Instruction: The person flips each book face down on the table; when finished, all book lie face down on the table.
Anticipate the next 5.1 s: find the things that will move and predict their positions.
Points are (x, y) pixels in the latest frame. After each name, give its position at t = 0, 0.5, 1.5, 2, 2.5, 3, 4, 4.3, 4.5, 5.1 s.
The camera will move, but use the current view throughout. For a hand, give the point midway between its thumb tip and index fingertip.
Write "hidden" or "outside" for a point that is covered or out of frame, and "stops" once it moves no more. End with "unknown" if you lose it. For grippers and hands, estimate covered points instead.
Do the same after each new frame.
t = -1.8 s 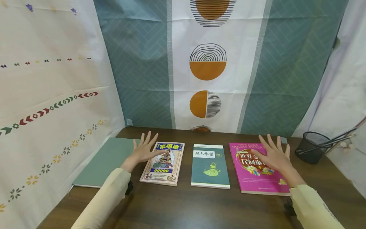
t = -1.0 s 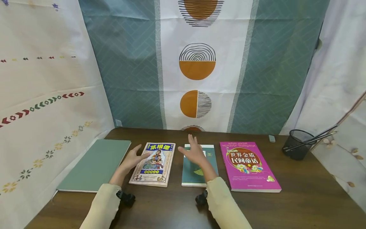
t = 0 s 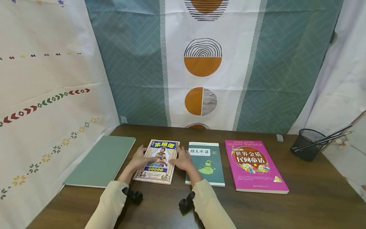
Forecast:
cream illustrated paperback book: (158, 161) (158, 158) (161, 154) (163, 153) (164, 153) (165, 154) (167, 149) (166, 149) (165, 149) (161, 150)
left hand: (151, 154) (149, 150) (152, 143) (158, 141) (165, 140) (168, 140) (155, 139) (154, 140) (153, 139) (149, 138)
right hand: (171, 152) (172, 152) (171, 149) (168, 140) (167, 131) (172, 131) (178, 131) (179, 131) (179, 131) (177, 136)

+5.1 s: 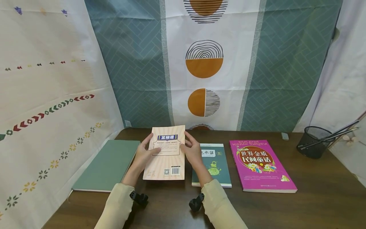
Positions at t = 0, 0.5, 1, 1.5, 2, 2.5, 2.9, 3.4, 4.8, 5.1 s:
cream illustrated paperback book: (166, 152) (166, 155) (166, 156) (166, 158) stops
left hand: (154, 141) (153, 144) (154, 148) (155, 150) (156, 154) (157, 152) (167, 145) (193, 149) (197, 161) (196, 156)
right hand: (181, 138) (178, 144) (179, 148) (180, 151) (181, 152) (181, 152) (193, 144) (217, 145) (221, 149) (221, 149)

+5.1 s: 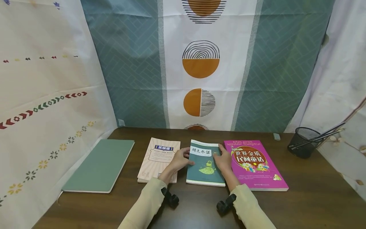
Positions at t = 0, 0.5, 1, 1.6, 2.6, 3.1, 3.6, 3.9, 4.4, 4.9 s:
teal paperback book with white borders: (205, 163) (205, 161) (206, 159) (203, 156) (202, 148) (202, 146) (201, 143) (202, 144) (203, 148) (202, 153)
left hand: (192, 156) (192, 152) (194, 149) (195, 145) (203, 142) (204, 141) (190, 135) (189, 135) (189, 141) (188, 147)
right hand: (216, 149) (215, 149) (215, 149) (204, 139) (201, 131) (205, 130) (213, 125) (216, 126) (216, 133) (214, 140)

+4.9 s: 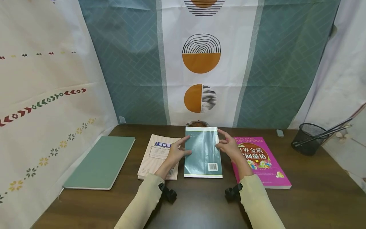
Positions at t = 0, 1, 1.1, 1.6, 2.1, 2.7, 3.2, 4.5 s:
teal paperback book with white borders: (202, 151) (202, 157) stops
large pink book: (256, 161) (256, 161) (256, 161) (256, 161) (256, 161) (254, 162) (255, 162) (251, 154)
left hand: (189, 144) (189, 150) (189, 151) (207, 151) (238, 158) (239, 158) (232, 153) (233, 147)
right hand: (215, 137) (214, 147) (214, 148) (223, 139) unknown

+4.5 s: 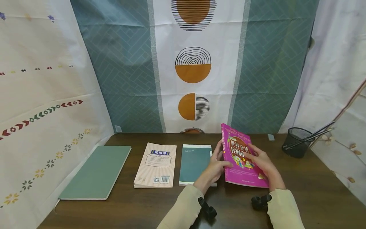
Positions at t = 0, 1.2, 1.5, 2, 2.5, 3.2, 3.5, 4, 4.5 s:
large pink book: (242, 157) (240, 148) (239, 147) (239, 146) (239, 146) (238, 145) (238, 144) (240, 143) (241, 149)
left hand: (226, 151) (235, 147) (237, 148) (239, 148) (240, 149) (233, 147) (228, 145) (225, 143) (224, 144)
right hand: (245, 148) (233, 131) (233, 130) (236, 128) (240, 127) (245, 125) (248, 123) (255, 121) (258, 125)

